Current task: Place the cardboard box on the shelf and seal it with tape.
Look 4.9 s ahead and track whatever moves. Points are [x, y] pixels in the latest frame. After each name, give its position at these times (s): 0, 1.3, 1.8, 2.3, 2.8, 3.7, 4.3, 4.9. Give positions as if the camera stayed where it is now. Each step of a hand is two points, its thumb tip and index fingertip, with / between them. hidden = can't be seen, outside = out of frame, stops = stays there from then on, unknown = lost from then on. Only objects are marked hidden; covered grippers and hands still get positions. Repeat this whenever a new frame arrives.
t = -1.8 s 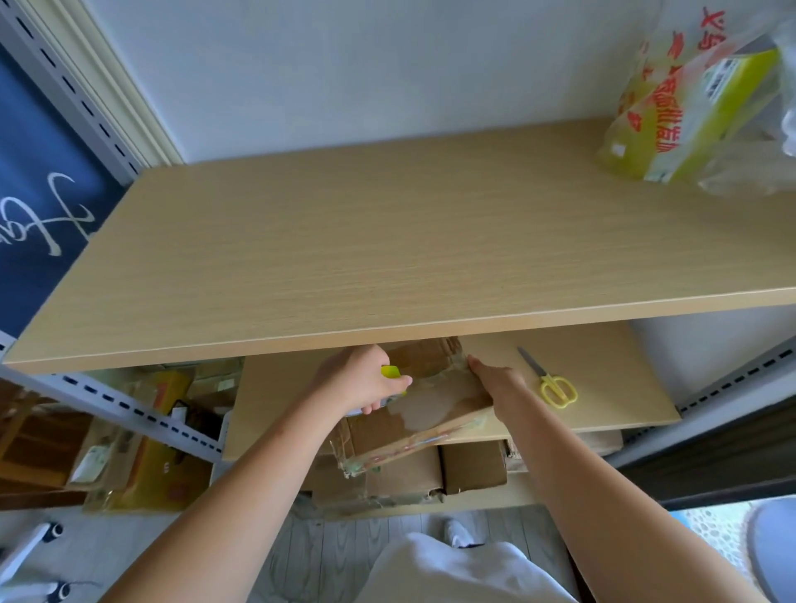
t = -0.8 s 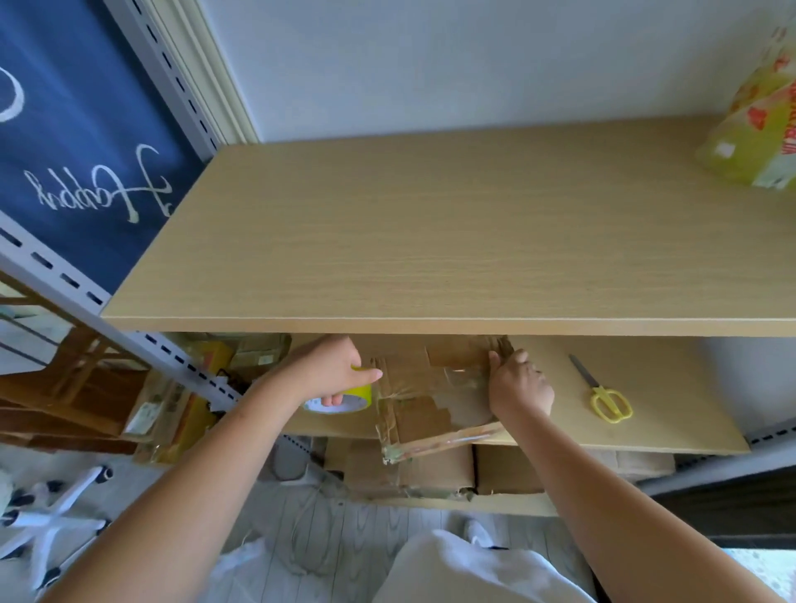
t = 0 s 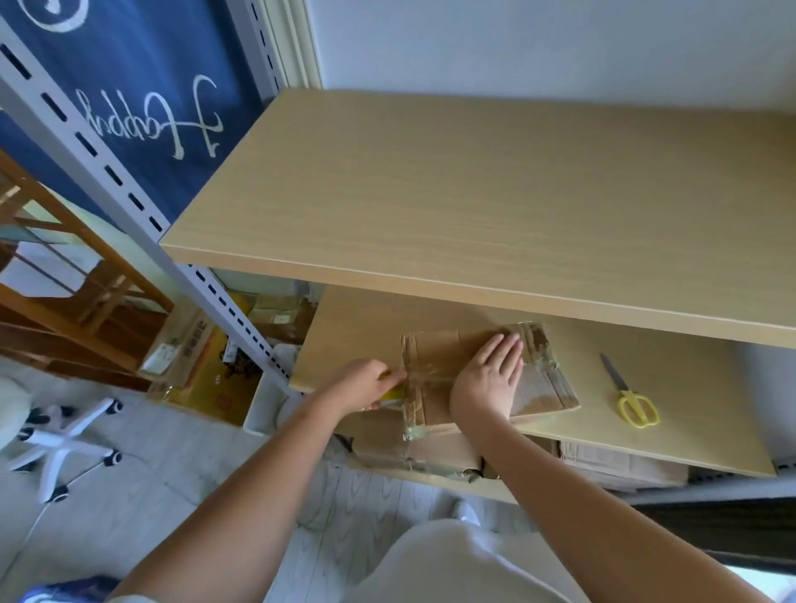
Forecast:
small taped cardboard box: [479, 377] [488, 372] [535, 362] stops
yellow tape roll: [388, 395] [400, 391] [443, 400] [447, 407] [440, 417] [433, 427] [432, 426] [408, 444]
yellow-handled scissors: [631, 398] [631, 398] [635, 401] [638, 405] [488, 367] [486, 425] [478, 430] [464, 449]
left hand: [404, 375]/[384, 393] [409, 384]/[391, 366] [453, 399]/[437, 388] [460, 404]/[458, 387] [464, 397]/[467, 392] [451, 399]/[453, 401] [456, 398]/[454, 402] [434, 418]/[434, 419]
right hand: [481, 369]/[508, 336] [515, 358]/[512, 331] [643, 413]/[645, 422] [629, 413]/[625, 417] [478, 378]/[492, 380] [470, 414]/[492, 458] [470, 427]/[476, 457] [455, 445]/[472, 472]

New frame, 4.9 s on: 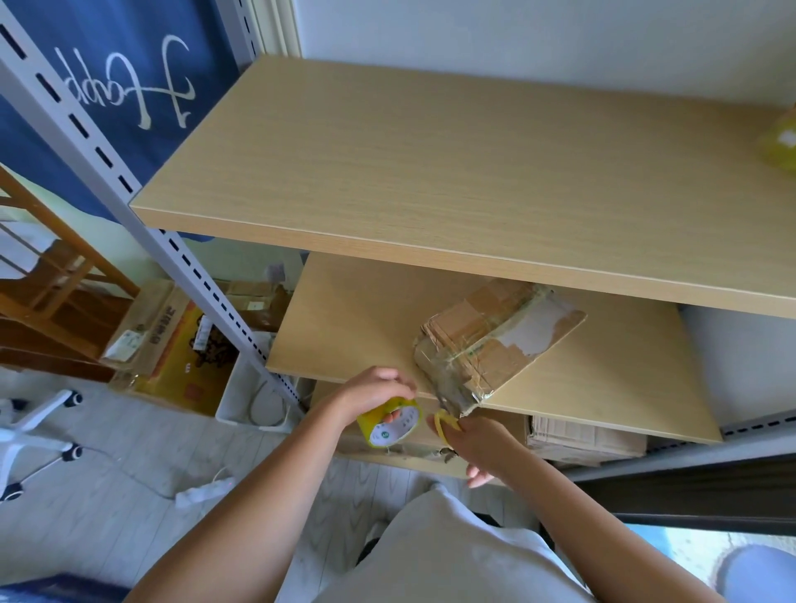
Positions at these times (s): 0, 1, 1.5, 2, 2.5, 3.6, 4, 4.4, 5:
yellow tape roll: [388, 420] [401, 385] [475, 349] [534, 398] [519, 408] [399, 404] [384, 330] [393, 305] [387, 302]
yellow-handled scissors: [444, 420] [559, 332] [579, 385] [582, 372] [623, 379] [634, 380] stops
left hand: [413, 395]/[414, 396] [413, 355]/[413, 354] [491, 315]/[496, 311] [573, 373]/[568, 370] [540, 380]/[554, 377] [411, 357]/[421, 348] [387, 268]/[398, 263] [393, 259]/[402, 268] [424, 336]/[408, 326]
right hand: [434, 419]/[451, 444] [546, 323]/[557, 355] [554, 388]/[564, 412] [559, 400]/[561, 408] [637, 404]/[634, 358] [427, 331]/[431, 344] [398, 216]/[407, 223] [437, 196]/[478, 128] [485, 348]/[549, 317]

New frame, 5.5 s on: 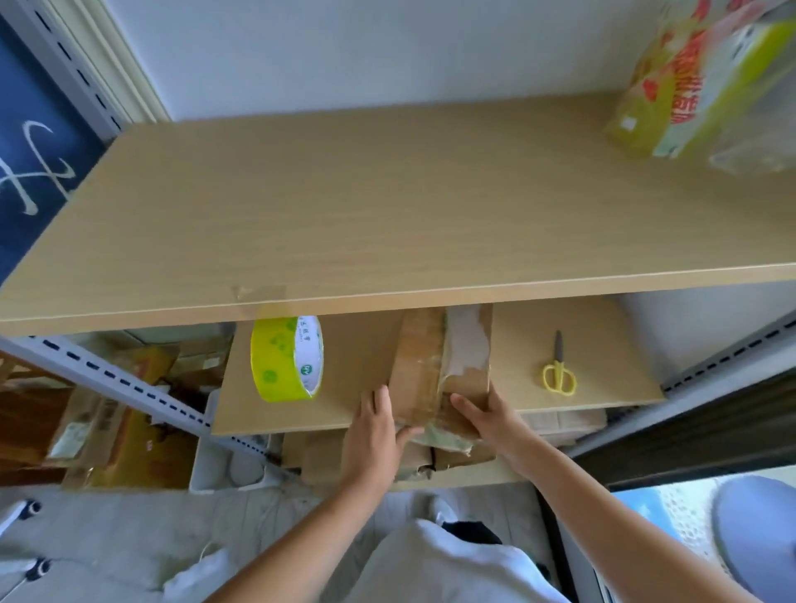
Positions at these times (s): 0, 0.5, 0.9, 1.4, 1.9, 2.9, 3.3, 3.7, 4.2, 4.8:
small taped cardboard box: [442, 370] [442, 368] [435, 389] [431, 418] [438, 420] [441, 416] [443, 412] [451, 371] [451, 386] [429, 380]
left hand: [424, 421]/[383, 385] [437, 383]/[391, 334] [415, 372]/[392, 372] [412, 431]/[398, 428] [426, 410]/[403, 412] [421, 396]/[406, 386] [429, 401]/[406, 369] [439, 433]/[382, 327] [434, 442]/[385, 343] [395, 368]/[407, 386]
right hand: [448, 397]/[464, 378] [458, 358]/[466, 353] [456, 399]/[458, 408] [449, 445]/[456, 436] [457, 438]/[465, 401] [457, 397]/[458, 395] [472, 394]/[470, 383] [489, 357]/[479, 348] [521, 347]/[483, 351] [421, 334]/[430, 304]

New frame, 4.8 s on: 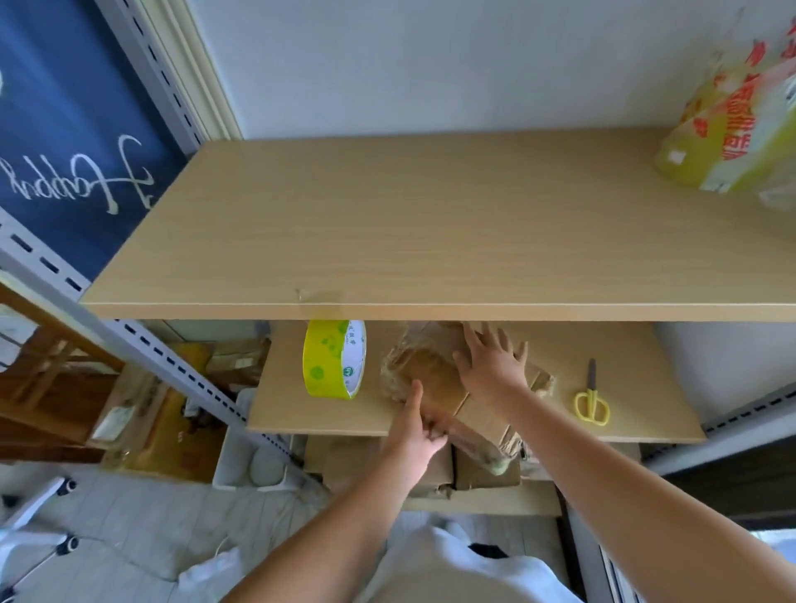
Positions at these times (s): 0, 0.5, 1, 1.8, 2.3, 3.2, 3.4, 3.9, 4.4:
small taped cardboard box: [460, 395] [437, 393] [439, 390] stops
yellow tape roll: [335, 358] [335, 358] [339, 356] [344, 434] [396, 405] [353, 372] [320, 362] [330, 383] [355, 400]
left hand: [427, 381]/[438, 400] [338, 392]/[345, 396] [320, 294]/[301, 304] [373, 419]/[389, 387] [411, 404]/[420, 375] [371, 358]/[346, 366] [352, 354]/[318, 352] [359, 377]/[327, 380] [371, 392]/[354, 404]
right hand: [455, 350]/[465, 321] [413, 389]/[409, 337] [344, 322]/[356, 363] [389, 381]/[382, 384] [456, 378]/[452, 378] [526, 371]/[524, 368] [529, 370]/[528, 371] [518, 378]/[515, 385] [452, 388]/[500, 363]

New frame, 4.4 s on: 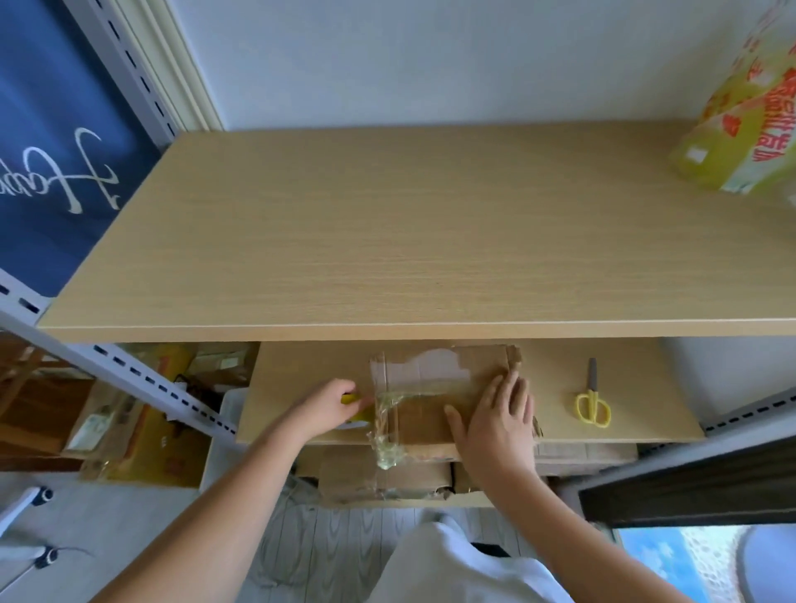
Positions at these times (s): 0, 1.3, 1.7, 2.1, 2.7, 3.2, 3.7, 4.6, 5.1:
small taped cardboard box: [448, 400] [473, 414] [560, 413] [566, 397] [571, 404] [492, 411] [464, 415] [471, 394] [539, 417]
yellow tape roll: [352, 410] [397, 354] [569, 363] [455, 386] [501, 407] [473, 385] [478, 389] [370, 396] [507, 368]
left hand: [368, 401]/[351, 414] [384, 333]/[392, 336] [557, 332]/[561, 338] [487, 339]/[467, 352] [526, 374]/[497, 380] [468, 378]/[466, 388] [487, 375]/[469, 394] [394, 389]/[376, 403] [553, 350]/[540, 368]
right hand: [456, 398]/[504, 370] [485, 390]/[481, 327] [596, 346]/[588, 337] [617, 324]/[611, 336] [545, 339]/[586, 339] [529, 370]/[529, 357] [507, 370]/[519, 337] [513, 358]/[534, 336] [542, 338]/[539, 355]

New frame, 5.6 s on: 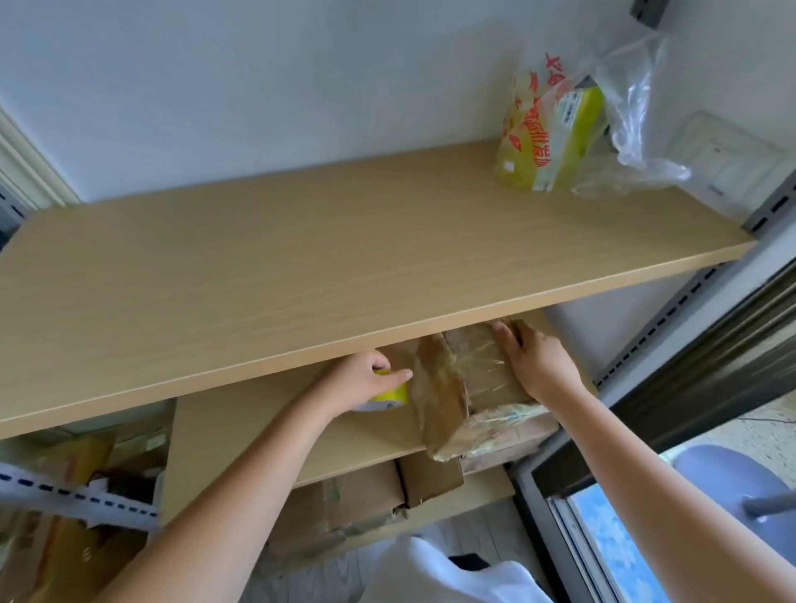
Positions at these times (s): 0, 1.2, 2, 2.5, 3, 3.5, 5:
small taped cardboard box: [479, 388] [406, 415] stops
yellow tape roll: [382, 392] [404, 383] [396, 387] [394, 387] [388, 389] [388, 393] [382, 397]
yellow-handled scissors: [504, 385] [504, 385] [470, 383] [472, 425] [454, 420] [448, 414] [462, 351]
left hand: [412, 372]/[381, 382] [404, 366]/[409, 367] [417, 372]/[413, 376] [409, 379]/[407, 375] [415, 373]/[416, 378] [420, 379]/[419, 383] [389, 352]/[398, 360]
right hand: [496, 319]/[507, 328] [511, 373]/[517, 375] [467, 390]/[456, 400] [477, 403]/[456, 461] [455, 397]/[438, 452] [445, 397]/[433, 445] [465, 339]/[460, 358]

